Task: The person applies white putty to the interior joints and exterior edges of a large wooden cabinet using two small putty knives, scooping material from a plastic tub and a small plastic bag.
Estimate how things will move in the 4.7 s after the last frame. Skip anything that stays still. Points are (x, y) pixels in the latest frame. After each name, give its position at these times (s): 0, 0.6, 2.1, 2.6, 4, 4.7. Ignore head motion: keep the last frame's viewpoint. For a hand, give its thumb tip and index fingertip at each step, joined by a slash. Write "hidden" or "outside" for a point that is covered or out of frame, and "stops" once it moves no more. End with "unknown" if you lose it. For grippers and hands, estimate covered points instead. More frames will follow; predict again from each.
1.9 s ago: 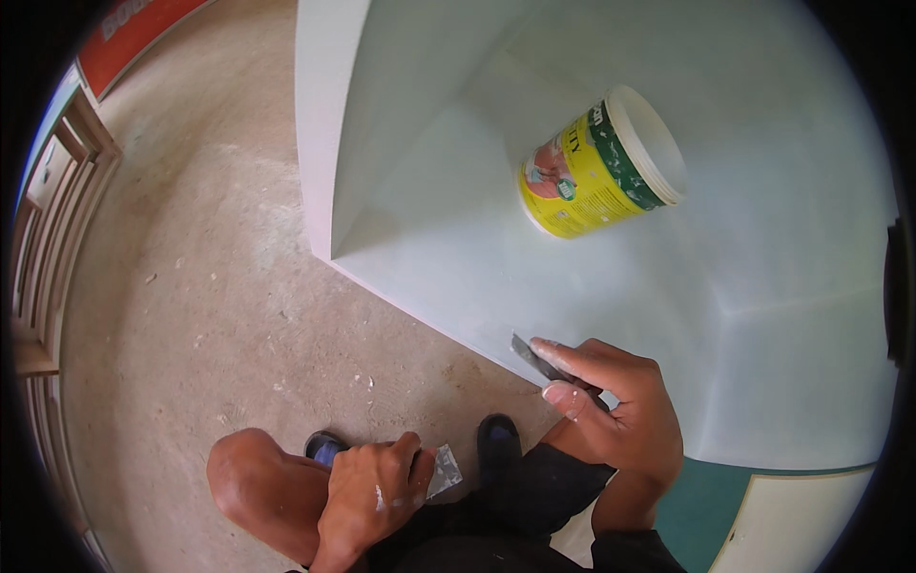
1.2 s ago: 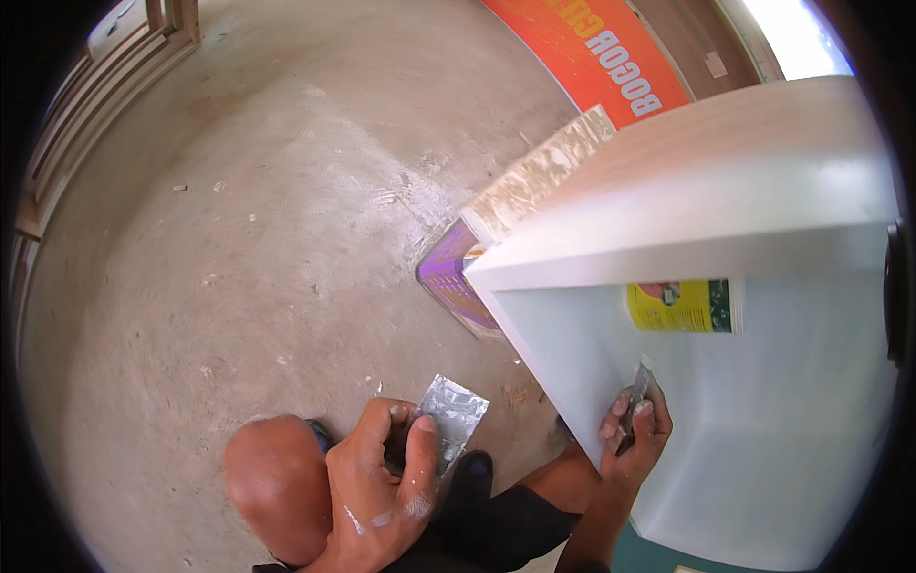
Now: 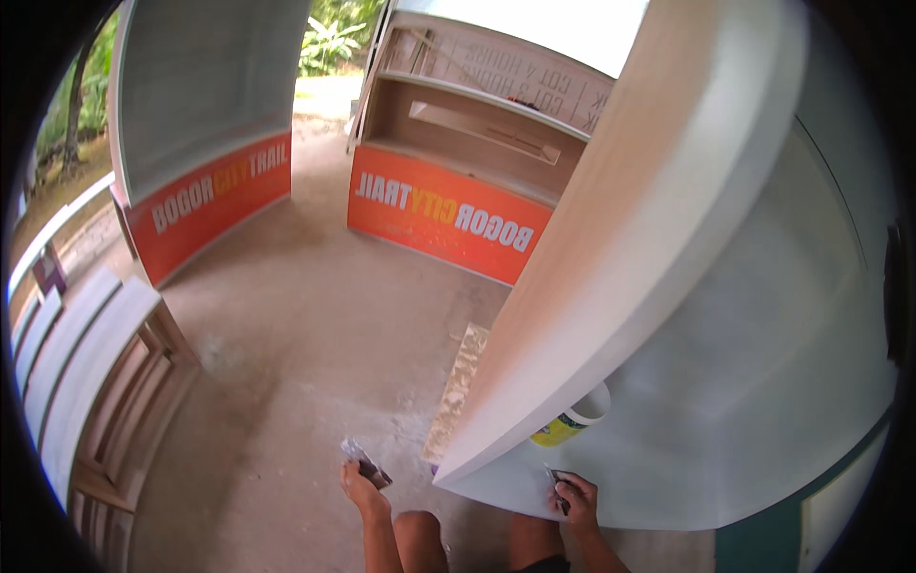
narrow putty knife: (558, 488) (541, 487) (545, 473) (539, 471) (707, 436) (702, 440)
wide putty knife: (366, 466) (369, 492) (508, 487) (571, 444) (577, 476) (660, 451)
left hand: (353, 462)/(356, 463) (355, 482)/(368, 490) (492, 484)/(505, 477) (564, 437)/(569, 437) (583, 456)/(574, 469) (657, 435)/(655, 438)
right hand: (559, 483)/(550, 478) (542, 481)/(535, 483) (549, 473)/(537, 461) (538, 477)/(524, 469) (719, 438)/(707, 425) (700, 453)/(701, 428)

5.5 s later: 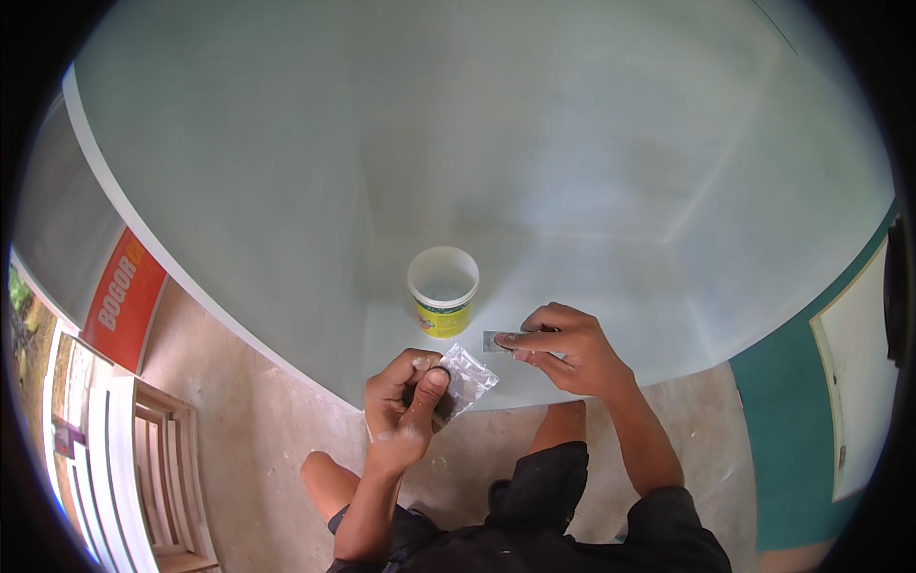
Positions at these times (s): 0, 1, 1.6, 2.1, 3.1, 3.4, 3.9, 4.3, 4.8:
narrow putty knife: (515, 344) (456, 269) (476, 266) (486, 310) (488, 358) (531, 336) (505, 357) (507, 357) (483, 375)
wide putty knife: (457, 384) (414, 433) (434, 319) (433, 350) (450, 383) (433, 370) (445, 383) (449, 392) (445, 384)
left hand: (440, 368)/(446, 373) (395, 424)/(403, 427) (417, 309)/(427, 307) (419, 338)/(429, 336) (433, 370)/(443, 369) (413, 370)/(419, 366) (423, 383)/(425, 376) (427, 393)/(430, 381) (431, 397)/(431, 384)
right hand: (519, 352)/(505, 334) (452, 271)/(460, 271) (480, 265)/(467, 268) (489, 319)/(477, 307) (498, 366)/(478, 348) (537, 337)/(527, 336) (499, 356)/(506, 364) (496, 360)/(503, 359) (481, 371)/(478, 376)

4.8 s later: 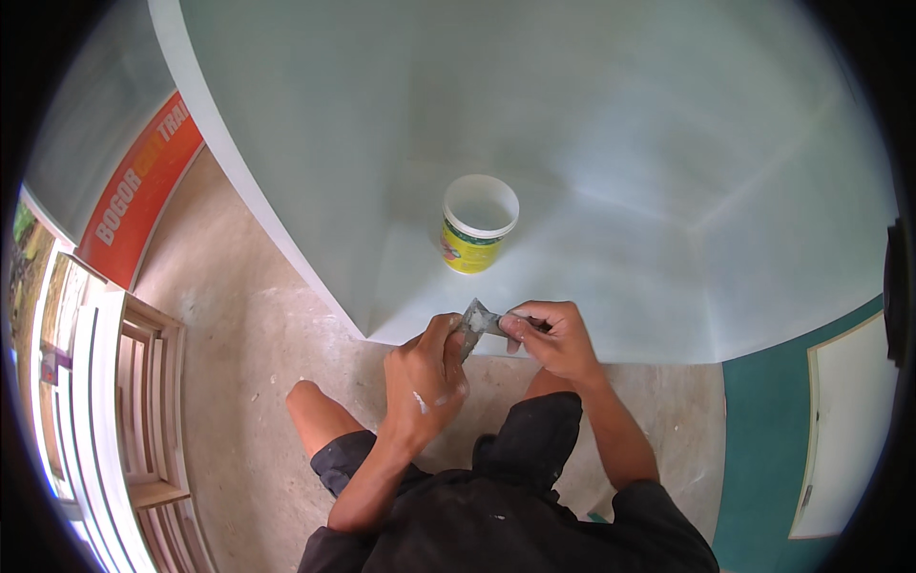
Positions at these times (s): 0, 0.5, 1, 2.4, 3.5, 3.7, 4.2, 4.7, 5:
narrow putty knife: (508, 325) (497, 341) (514, 341) (542, 353) (550, 327) (557, 325) (602, 310) (581, 312) (584, 311)
wide putty knife: (471, 328) (470, 346) (464, 373) (489, 381) (485, 358) (484, 349) (484, 322) (503, 321) (504, 322)
left hand: (453, 339)/(456, 325) (459, 360)/(459, 343) (447, 361)/(455, 355) (477, 366)/(489, 357) (471, 344)/(468, 364) (467, 337)/(465, 356) (473, 307)/(478, 305) (486, 320)/(490, 305) (483, 320)/(490, 309)
right hand: (507, 320)/(502, 326) (500, 324)/(488, 340) (520, 347)/(506, 329) (544, 361)/(529, 340) (550, 335)/(537, 317) (554, 339)/(545, 312) (594, 324)/(603, 286) (584, 335)/(585, 311) (593, 332)/(579, 310)

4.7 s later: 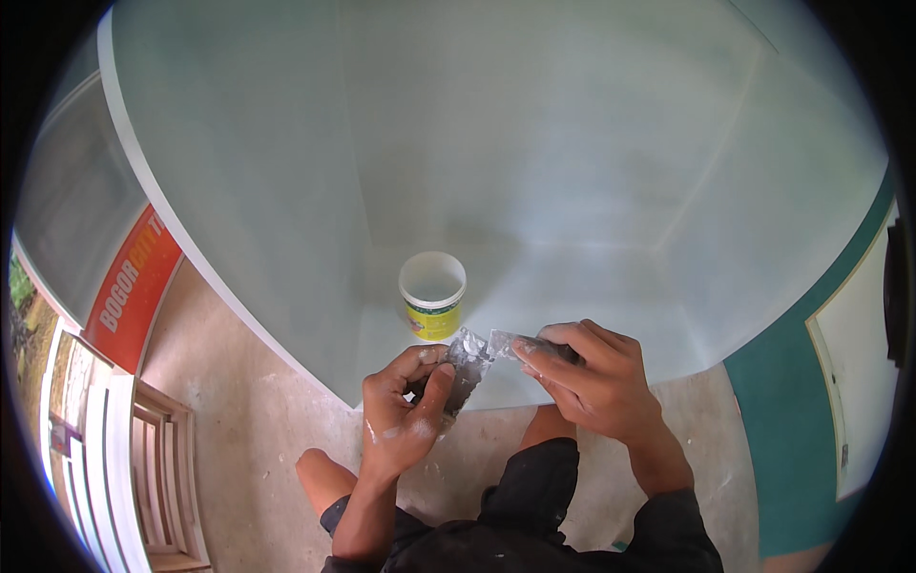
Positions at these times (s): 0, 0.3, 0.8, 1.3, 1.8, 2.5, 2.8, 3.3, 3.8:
narrow putty knife: (524, 345) (533, 346) (603, 220) outside outside outside outside outside outside
wide putty knife: (462, 368) (464, 369) (477, 359) (489, 355) (487, 352) (488, 351) (485, 355) (476, 355) (483, 354)
left hand: (446, 369)/(449, 357) (444, 370)/(451, 360) (469, 352)/(470, 359) (478, 350)/(482, 359) (479, 345)/(481, 354) (476, 340)/(478, 352) (474, 344)/(476, 357) (465, 348)/(467, 350) (473, 343)/(475, 352)
right hand: (535, 366)/(523, 343) (547, 364)/(527, 345) (619, 213)/(589, 201) outside outside outside outside outside outside

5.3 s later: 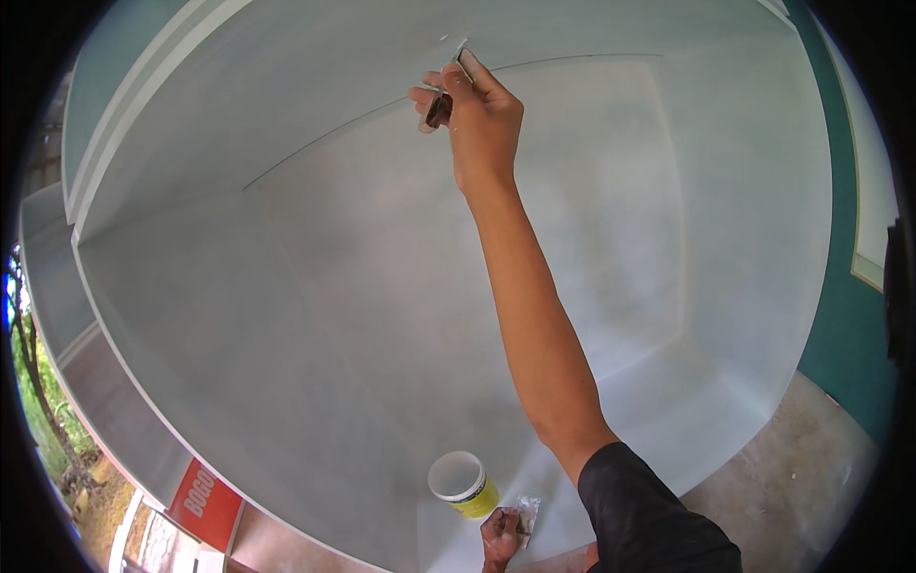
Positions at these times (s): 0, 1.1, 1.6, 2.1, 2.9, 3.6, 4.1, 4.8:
narrow putty knife: (449, 83) (421, 175) (502, 62) (499, 47) (555, 450) (615, 479) (610, 483) (672, 499)
wide putty knife: (527, 519) (524, 519) (528, 520) (531, 520) (521, 531) (515, 537) (503, 538) outside
left hand: (515, 513)/(519, 515) (515, 515)/(518, 516) (516, 515)/(521, 517) (520, 515)/(524, 516) (509, 526)/(514, 531) (501, 528)/(504, 537) (492, 529)/(495, 536) outside
right hand: (452, 67)/(455, 55) (423, 161)/(418, 144) (498, 58)/(507, 37) (484, 57)/(496, 24) (559, 446)/(546, 440) (608, 481)/(606, 479) (606, 485)/(607, 473) (679, 491)/(666, 481)

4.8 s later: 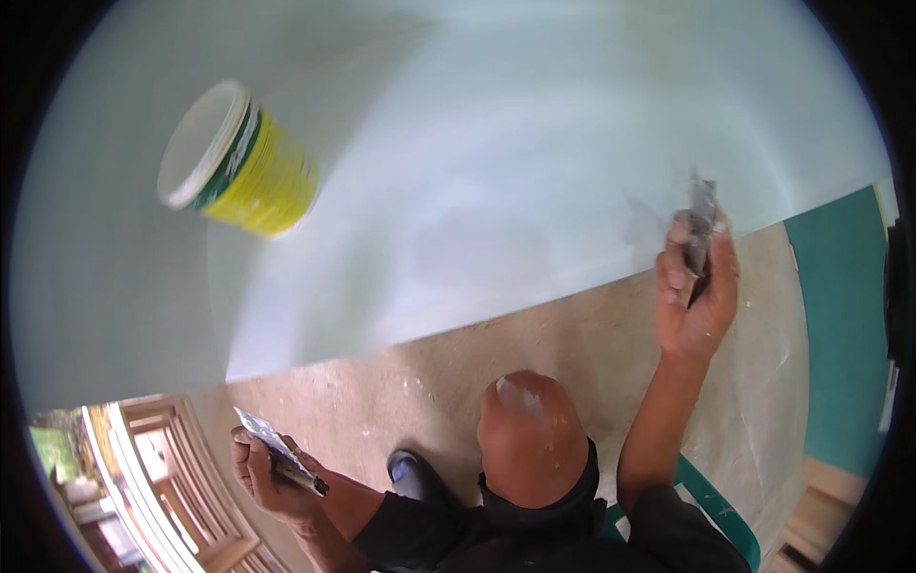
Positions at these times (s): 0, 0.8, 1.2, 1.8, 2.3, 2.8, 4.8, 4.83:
narrow putty knife: (698, 236) (701, 265) (671, 289) (618, 313) (340, 338) (327, 332) (357, 341) (358, 341)
wide putty knife: (281, 451) (273, 455) (397, 437) (397, 434) (249, 475) (257, 476) stops
left hand: (246, 439)/(254, 434) (243, 448)/(256, 442) (374, 436)/(384, 435) (378, 433)/(388, 431) (230, 470)/(242, 468) (235, 473)/(245, 467) stops
right hand: (720, 224)/(689, 189) (688, 270)/(680, 251) (683, 299)/(659, 257) (624, 324)/(625, 232) (349, 358)/(326, 325) (337, 344)/(317, 314) (377, 360)/(348, 336) (377, 360)/(348, 335)

